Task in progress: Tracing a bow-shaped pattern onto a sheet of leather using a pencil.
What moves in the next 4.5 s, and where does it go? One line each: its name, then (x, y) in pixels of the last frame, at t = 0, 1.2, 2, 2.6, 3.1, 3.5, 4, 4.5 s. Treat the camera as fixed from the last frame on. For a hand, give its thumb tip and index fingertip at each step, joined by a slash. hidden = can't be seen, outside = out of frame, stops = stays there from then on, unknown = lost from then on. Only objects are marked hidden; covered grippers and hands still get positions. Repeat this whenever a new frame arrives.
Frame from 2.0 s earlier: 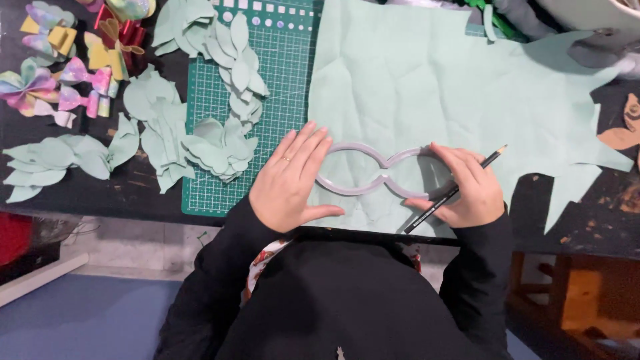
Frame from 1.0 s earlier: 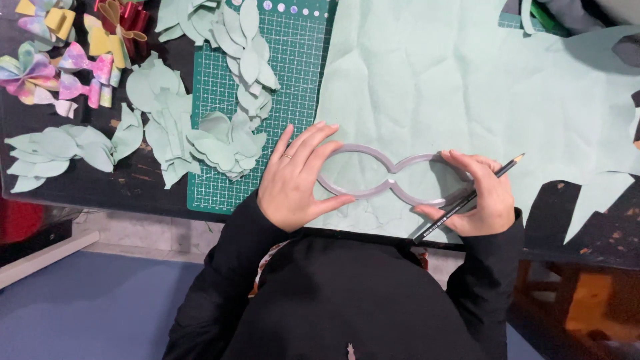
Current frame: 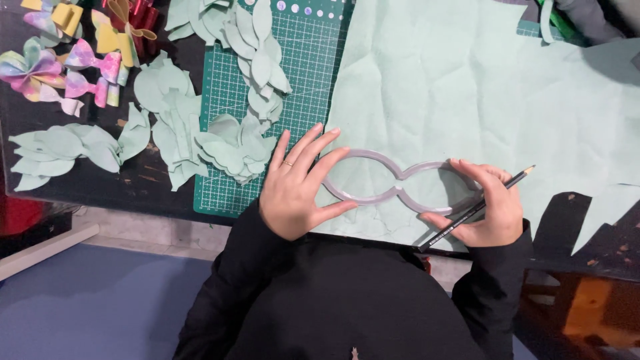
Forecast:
black pencil: (477, 208) (476, 206) (474, 207) (475, 208) (488, 211) (493, 213) stops
left hand: (353, 204)/(344, 149) (355, 205)/(340, 148) (353, 206)/(339, 149) (354, 205)/(340, 149) (354, 200)/(346, 146) (358, 199)/(364, 142) (357, 199)/(370, 142) (357, 200)/(371, 144)
right hand: (424, 213)/(459, 162) (423, 213)/(458, 163) (421, 214)/(457, 165) (422, 213)/(459, 164) (439, 210)/(482, 164) (445, 208)/(480, 168) (444, 210)/(487, 168) (445, 211)/(487, 169)

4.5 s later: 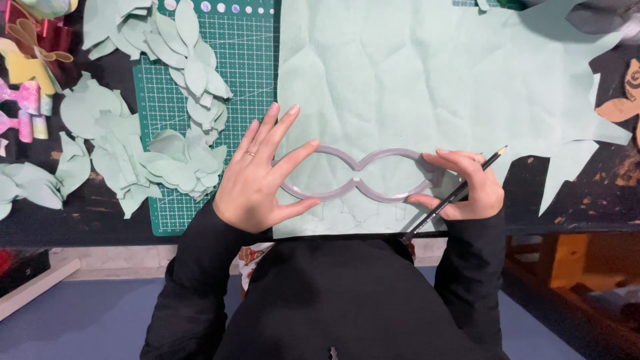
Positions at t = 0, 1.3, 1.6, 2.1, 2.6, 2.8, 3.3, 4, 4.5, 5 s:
black pencil: (455, 194) (453, 197) (532, 269) (366, 185) (353, 187) (356, 190) (356, 173) (423, 127) (435, 125) (365, 157)
right hand: (408, 198)/(439, 150) (411, 198)/(426, 152) (495, 243)/(478, 234) (307, 179)/(324, 177) (299, 170)/(319, 169) (295, 175)/(301, 177) (304, 172)/(320, 169) (366, 153)/(385, 149) (382, 144)/(401, 141) (312, 172)/(323, 158)

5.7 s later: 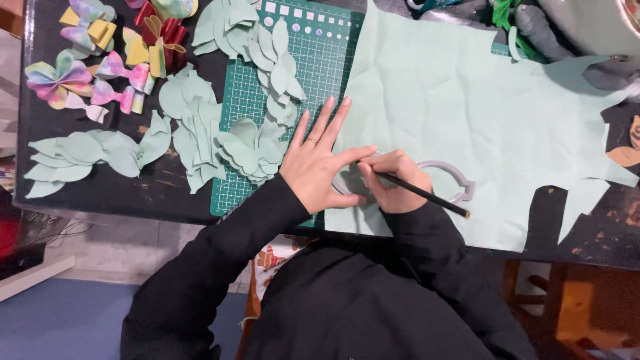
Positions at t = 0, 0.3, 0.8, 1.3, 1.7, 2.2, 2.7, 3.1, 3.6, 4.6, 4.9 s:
black pencil: (413, 189) (444, 204) (458, 215) (454, 190) (407, 193) (440, 215) (458, 221) (504, 216) (469, 195) (500, 192) (474, 193)
left hand: (359, 202)/(373, 150) (364, 201)/(374, 151) (364, 201)/(375, 152) (363, 202)/(373, 152) (353, 202)/(372, 154) (364, 203)/(372, 154) (363, 202)/(372, 153) (362, 202)/(373, 152) (367, 204)/(379, 148) (417, 210)/(440, 165) (420, 210)/(438, 165)
right hand: (362, 167)/(379, 167) (397, 170)/(415, 176) (406, 178)/(425, 186) (407, 178)/(431, 169) (363, 178)/(381, 174) (400, 185)/(418, 187) (414, 192)/(433, 194) (455, 186)/(474, 188) (429, 205)/(451, 161) (453, 187)/(475, 181) (429, 182)/(452, 178)

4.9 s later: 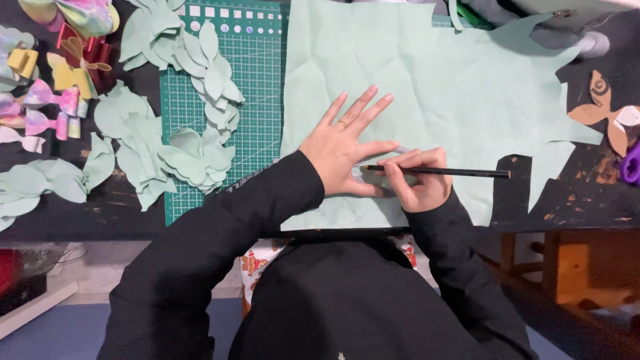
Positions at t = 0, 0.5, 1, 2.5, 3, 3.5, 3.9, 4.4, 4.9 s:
gray plastic bow-shaped stencil: (355, 170) (352, 171) (354, 169) (352, 170) (350, 171) (350, 170) (352, 176) (406, 127) (372, 148)
black pencil: (436, 171) (453, 184) (485, 198) (454, 159) (475, 131) (487, 130) (459, 185) (513, 194) (510, 168)
left hand: (381, 196)/(394, 147) (378, 198)/(392, 148) (379, 199)/(395, 149) (379, 196)/(394, 148) (380, 197)/(395, 148) (379, 197)/(394, 147) (347, 221)/(357, 121) (294, 241)/(270, 173) (320, 197)/(283, 121)
right hand: (390, 165)/(412, 158) (404, 160)/(424, 164) (436, 170)/(457, 177) (410, 169)/(429, 166) (431, 153)/(447, 147) (441, 150)/(457, 147) (436, 172)/(436, 151) (492, 157)/(516, 142) (468, 158)/(489, 132)

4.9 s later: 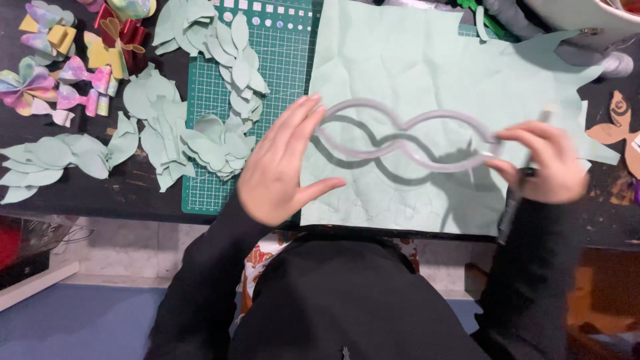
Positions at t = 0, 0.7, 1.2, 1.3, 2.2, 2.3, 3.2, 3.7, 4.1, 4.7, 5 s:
gray plastic bow-shaped stencil: (402, 135) (378, 133) (378, 126) (378, 124) (377, 126) (377, 126) (381, 124) stops
black pencil: (525, 174) (474, 160) stops
left hand: (342, 182)/(317, 105) (347, 168)/(336, 106) (342, 159)/(330, 101) (343, 156)/(330, 99) (344, 159)/(328, 103) (343, 159)/(329, 105) (349, 155)/(333, 100) (348, 155)/(333, 99) (349, 154)/(334, 99) (348, 153)/(336, 95) (348, 151)/(344, 96)
right hand: (484, 162)/(506, 137) (441, 159)/(450, 134) (443, 154)/(450, 129) (444, 153)/(450, 128) stops

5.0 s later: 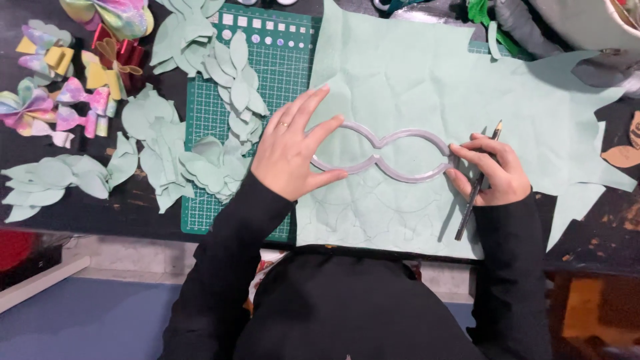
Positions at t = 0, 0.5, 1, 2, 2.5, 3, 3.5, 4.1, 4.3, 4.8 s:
black pencil: (478, 180) (480, 175) (495, 177) (369, 142) (371, 123) (410, 93) (433, 83) (440, 99) (397, 121) (375, 132)
left hand: (342, 174)/(338, 118) (346, 172)/(348, 121) (340, 170)/(345, 121) (337, 157)/(337, 121) (341, 160)/(334, 122) (340, 166)/(345, 113) stops
right hand: (450, 171)/(456, 148) (454, 167)/(456, 142) (456, 160)/(450, 158) (318, 132)/(332, 131) (324, 127)/(341, 123) (369, 125)/(385, 117) (388, 110)/(409, 99) (389, 111)/(400, 95) (345, 130)/(363, 120) (324, 131)/(342, 125)

